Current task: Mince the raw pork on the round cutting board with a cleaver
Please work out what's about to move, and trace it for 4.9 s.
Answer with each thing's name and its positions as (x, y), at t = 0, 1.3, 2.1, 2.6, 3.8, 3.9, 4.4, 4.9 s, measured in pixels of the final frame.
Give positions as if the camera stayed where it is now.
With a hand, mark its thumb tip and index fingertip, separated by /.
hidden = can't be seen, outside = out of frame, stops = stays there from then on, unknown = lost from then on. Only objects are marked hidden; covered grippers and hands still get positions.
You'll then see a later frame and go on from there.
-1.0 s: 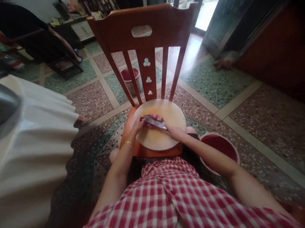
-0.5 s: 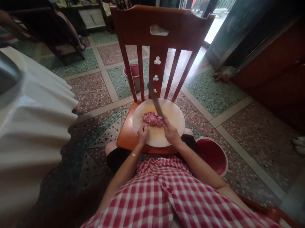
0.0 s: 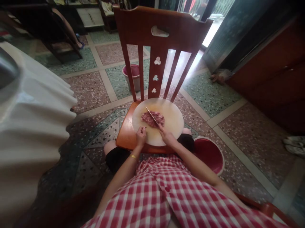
steel cleaver with dark handle: (154, 118) (152, 109) (156, 104) (156, 109) (162, 117) (163, 117) (165, 103) (163, 112)
right hand: (161, 130)/(159, 121) (162, 129)/(161, 118) (166, 129)/(165, 118) (165, 131)/(164, 121) (169, 128)/(168, 120) (169, 129)/(167, 121) (172, 126)/(171, 116) (171, 128)/(170, 120)

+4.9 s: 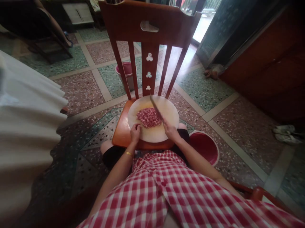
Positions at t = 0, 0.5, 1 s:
steel cleaver with dark handle: (157, 110) (157, 114) (159, 103)

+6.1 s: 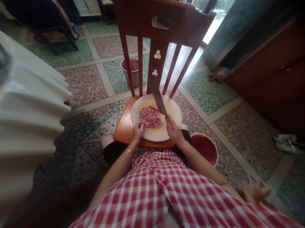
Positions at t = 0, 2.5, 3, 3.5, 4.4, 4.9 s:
steel cleaver with dark handle: (159, 99) (149, 117) (150, 107) (152, 100) (151, 104) (151, 107)
right hand: (165, 126)/(164, 117) (158, 126)/(155, 119) (160, 124)/(158, 116) (160, 124)/(157, 116) unknown

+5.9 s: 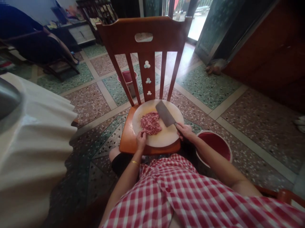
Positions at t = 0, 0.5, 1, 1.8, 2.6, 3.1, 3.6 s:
steel cleaver with dark handle: (166, 115) (151, 112) (154, 112) (148, 120) (146, 113) (147, 128) (148, 124)
left hand: (145, 133)/(146, 132) (143, 133)/(144, 132) (140, 134)/(141, 133) (133, 136)/(135, 135) (140, 138)/(142, 134) (140, 137)/(142, 134) (139, 132)/(141, 129)
right hand: (176, 125)/(173, 123) (162, 117)/(159, 118) (168, 119)/(166, 116) (159, 115)/(159, 113) (158, 132)/(154, 120) (159, 135)/(156, 124) (161, 133)/(156, 123)

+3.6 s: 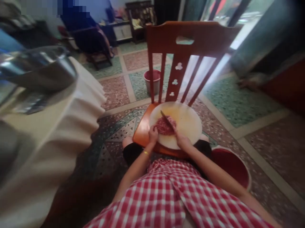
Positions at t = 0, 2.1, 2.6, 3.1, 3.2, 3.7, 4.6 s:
steel cleaver with dark handle: (168, 122) (176, 123) (175, 122) (180, 103) (170, 125) (170, 122) (168, 115)
left hand: (156, 128)/(158, 126) (154, 117)/(156, 115) (155, 113)/(156, 113) (162, 129)/(163, 126) (159, 130)/(161, 130) (156, 130)/(157, 129) (155, 129)/(157, 128)
right hand: (179, 135)/(176, 124) (186, 139)/(185, 132) (186, 138)/(184, 133) (187, 137)/(187, 127) (182, 139)/(179, 132) stops

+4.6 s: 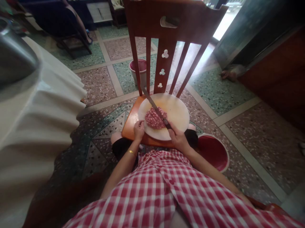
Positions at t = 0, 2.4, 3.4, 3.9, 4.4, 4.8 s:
steel cleaver with dark handle: (154, 107) (162, 95) (157, 116) (151, 109) (149, 109) (149, 115)
round white cutting board: (164, 117) (169, 113) (163, 116) stops
left hand: (143, 122)/(144, 121) (142, 105)/(143, 104) (145, 121)/(147, 121) (141, 122)/(143, 122) (132, 122)/(135, 120) (132, 123)/(135, 122)
right hand: (169, 131)/(167, 122) (176, 124)/(174, 115) (169, 128)/(166, 122) (165, 127)/(163, 120) (165, 129)/(163, 121) (165, 130)/(162, 124)

